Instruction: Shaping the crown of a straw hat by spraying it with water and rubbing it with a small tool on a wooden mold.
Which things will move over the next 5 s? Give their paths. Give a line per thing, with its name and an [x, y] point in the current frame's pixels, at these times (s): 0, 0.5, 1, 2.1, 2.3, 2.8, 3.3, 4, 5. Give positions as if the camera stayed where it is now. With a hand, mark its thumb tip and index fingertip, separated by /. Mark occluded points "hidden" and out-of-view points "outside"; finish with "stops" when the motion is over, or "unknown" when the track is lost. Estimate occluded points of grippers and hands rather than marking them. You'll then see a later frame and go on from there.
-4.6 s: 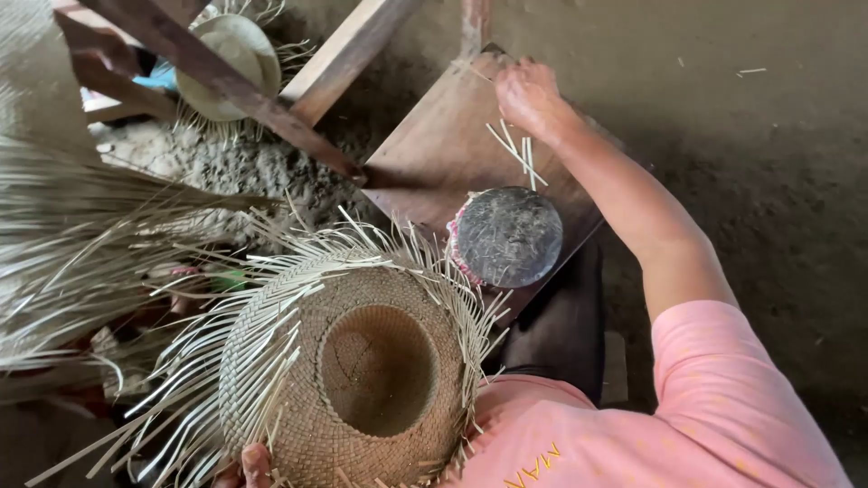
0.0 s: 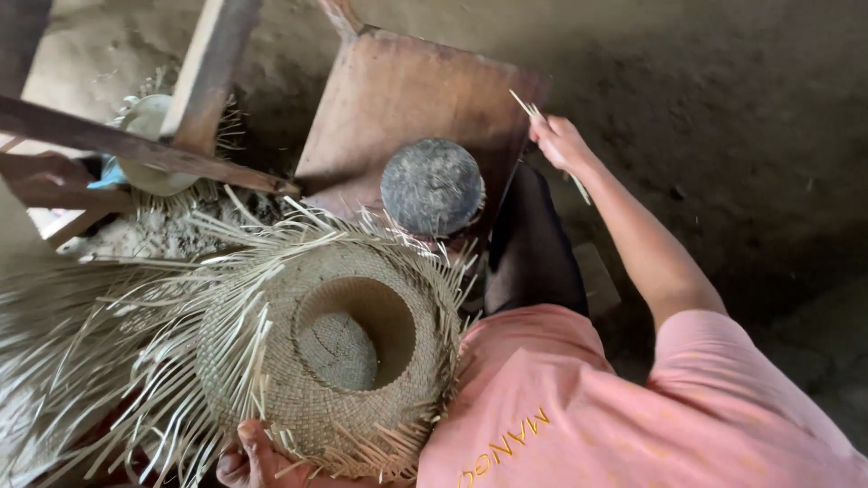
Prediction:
straw hat with fringed brim: [332, 346] hidden hidden [343, 350] [347, 350] [341, 357] [331, 377] [366, 113] [412, 161]
dark round wooden hat mold: [433, 188] [433, 188] [433, 188] [434, 182] [435, 185] [435, 180] [443, 156] [533, 130] [461, 253]
bunch of straw offcuts: [549, 140] [578, 245] [600, 325] hidden hidden hidden hidden hidden hidden
right hand: [533, 118]/[535, 144] [588, 281]/[592, 277] [592, 285]/[594, 269] [419, 176]/[418, 137] [420, 171]/[410, 143] [417, 171]/[412, 139] [453, 121]/[448, 101] [505, 93]/[494, 79] [434, 204]/[418, 184]

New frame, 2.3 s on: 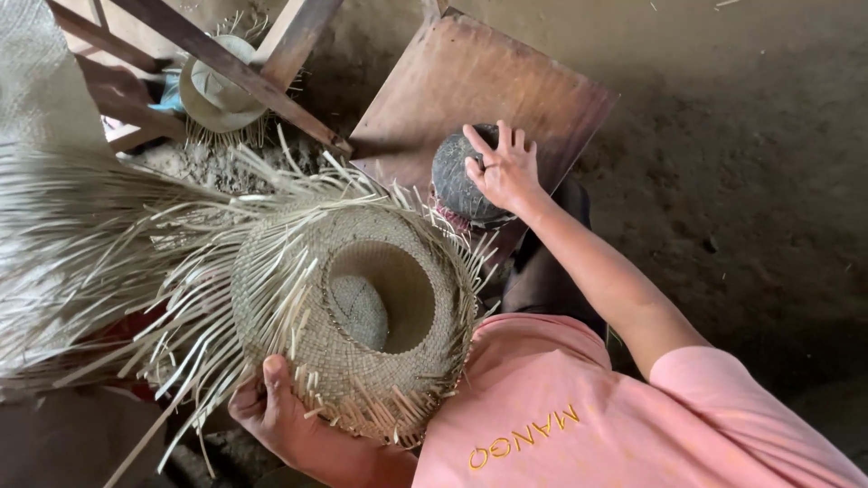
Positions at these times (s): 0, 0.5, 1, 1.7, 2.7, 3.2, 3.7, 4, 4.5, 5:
straw hat with fringed brim: [359, 312] [352, 317] [341, 332] [438, 82] [459, 146] stops
dark round wooden hat mold: [475, 175] [476, 170] [490, 147] [588, 141] [488, 246] [355, 351] [349, 379] [350, 381] [337, 377] [312, 388]
left hand: [275, 358]/[265, 413] [274, 376]/[285, 413] [274, 399]/[269, 438] [463, 186]/[463, 157] [375, 251]/[392, 223] [299, 369]/[301, 349] [308, 374]/[310, 374] [307, 370]/[310, 371] [297, 373]/[301, 374] [271, 400]/[279, 397]
right hand: [469, 155]/[465, 125] [466, 155]/[467, 123] [512, 113]/[512, 92] [573, 95]/[564, 80] [477, 190]/[464, 168] [328, 355]/[312, 320] [317, 406]/[297, 371] [323, 420]/[326, 403] [307, 419]/[318, 404] [301, 426]/[289, 402]

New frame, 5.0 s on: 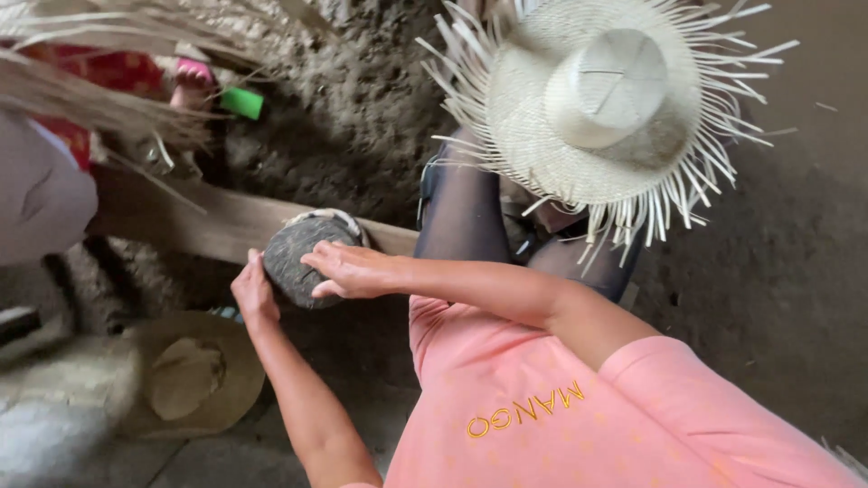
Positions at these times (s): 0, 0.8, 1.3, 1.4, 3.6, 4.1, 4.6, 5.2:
straw hat with fringed brim: [599, 98] [600, 100] [704, 87] [643, 104] [624, 100] stops
left hand: [256, 249]/[263, 250] [582, 204]/[595, 189] [673, 187]/[670, 184] [575, 190]/[567, 192] outside unknown
right hand: [313, 296]/[304, 264] [624, 198]/[612, 184] [678, 211]/[671, 189] [596, 224]/[596, 197] [503, 119]/[513, 79] [505, 132]/[516, 94] [506, 139]/[522, 99] [594, 155]/[616, 123]

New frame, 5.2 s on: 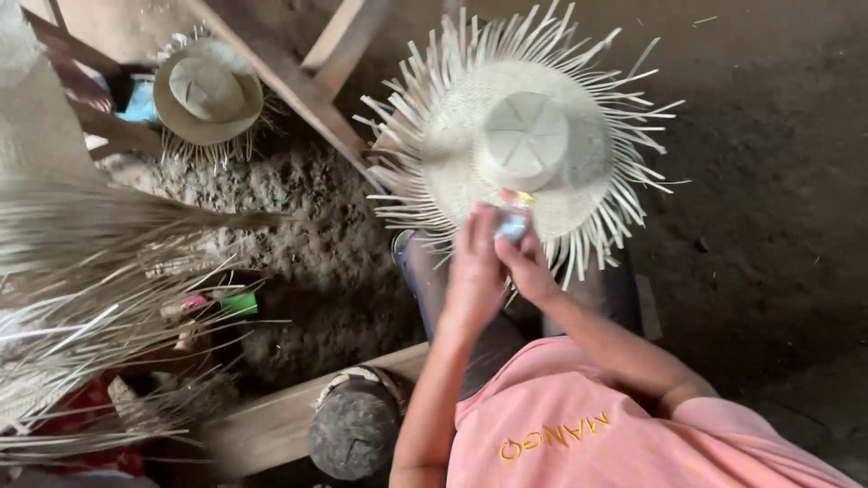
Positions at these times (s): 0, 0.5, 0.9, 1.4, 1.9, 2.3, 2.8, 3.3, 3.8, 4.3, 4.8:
straw hat with fringed brim: [518, 146] [531, 150] [539, 171] [539, 171] [529, 169] [526, 178] [533, 173] [516, 179] [514, 181] stops
small clear bottle with yellow cap: [511, 221] [623, 243] [585, 235] [549, 244] [592, 207] [587, 206] [607, 193] [623, 128] [617, 125] [664, 147] [584, 171]
left hand: [495, 270]/[492, 215] [499, 232]/[485, 246] [438, 217]/[447, 209] [379, 160]/[372, 148] [466, 220]/[429, 194] [465, 237]/[451, 216] [528, 232]/[527, 226] [577, 231]/[586, 210] [574, 235]/[580, 215] [564, 243]/[573, 221] [582, 228]/[578, 216]
right hand: [501, 236]/[505, 200] [597, 232]/[603, 223] [566, 249]/[580, 234] [545, 256]/[542, 233] [569, 208]/[577, 199] [566, 214]/[576, 204] [609, 158]/[590, 182] [610, 107]/[614, 105] [613, 96]/[613, 90] [696, 90]/[686, 96] [561, 164]/[575, 165]

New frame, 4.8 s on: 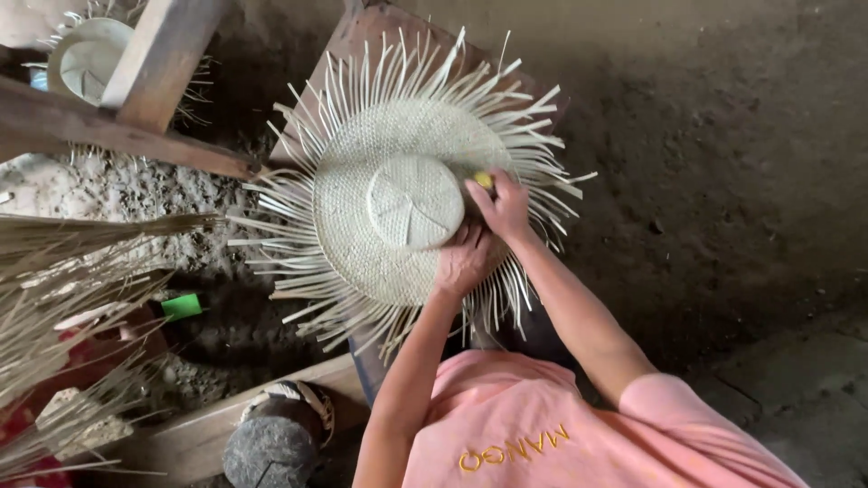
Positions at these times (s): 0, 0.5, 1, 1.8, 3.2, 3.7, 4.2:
straw hat with fringed brim: [414, 202] [416, 204] [420, 210] [423, 199] [422, 193] stops
small clear bottle with yellow cap: [487, 187] [444, 125] [461, 141] [433, 112] [483, 137] [473, 92] [475, 79]
left hand: [492, 245]/[487, 231] [489, 245]/[492, 232] [489, 253]/[493, 236] [495, 244]/[496, 233] [504, 237]/[505, 219] [506, 227]/[510, 208] [502, 224]/[506, 202]
right hand: [460, 181]/[479, 180] [438, 117]/[448, 129] [447, 138]/[458, 136] [420, 112]/[433, 114] [480, 129]/[480, 147] [469, 94]/[472, 106] [473, 76]/[468, 88]

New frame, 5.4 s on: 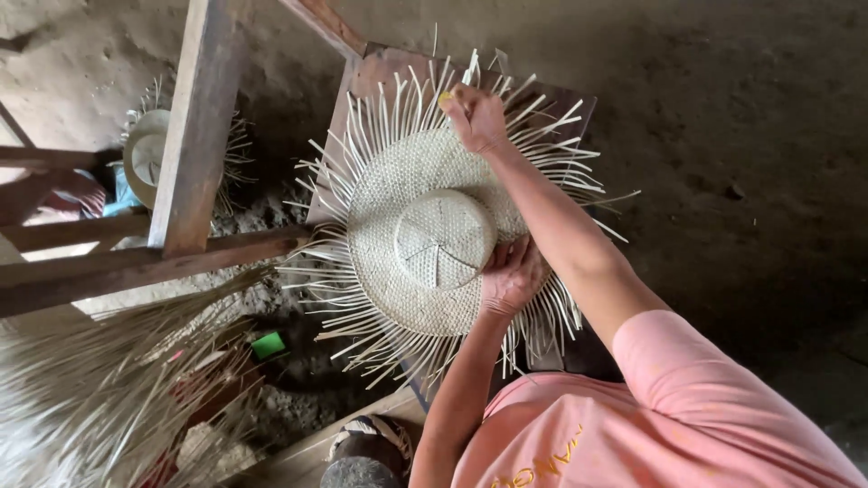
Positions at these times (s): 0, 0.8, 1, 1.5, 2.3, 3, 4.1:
small clear bottle with yellow cap: [452, 104] [487, 137] [517, 173] [454, 149] [486, 182] [525, 209] [527, 200]
left hand: [535, 257]/[534, 236] [532, 282]/[535, 272] [533, 292]/[532, 284] [538, 282]/[540, 274] [527, 279]/[540, 269] [532, 277]/[535, 265] [535, 271]/[538, 259]
right hand: [450, 106]/[457, 122] [465, 145]/[489, 146] [492, 178]/[505, 177] [441, 154]/[458, 155] [475, 179]/[484, 185] [510, 202]/[516, 201] [511, 181]/[522, 202]

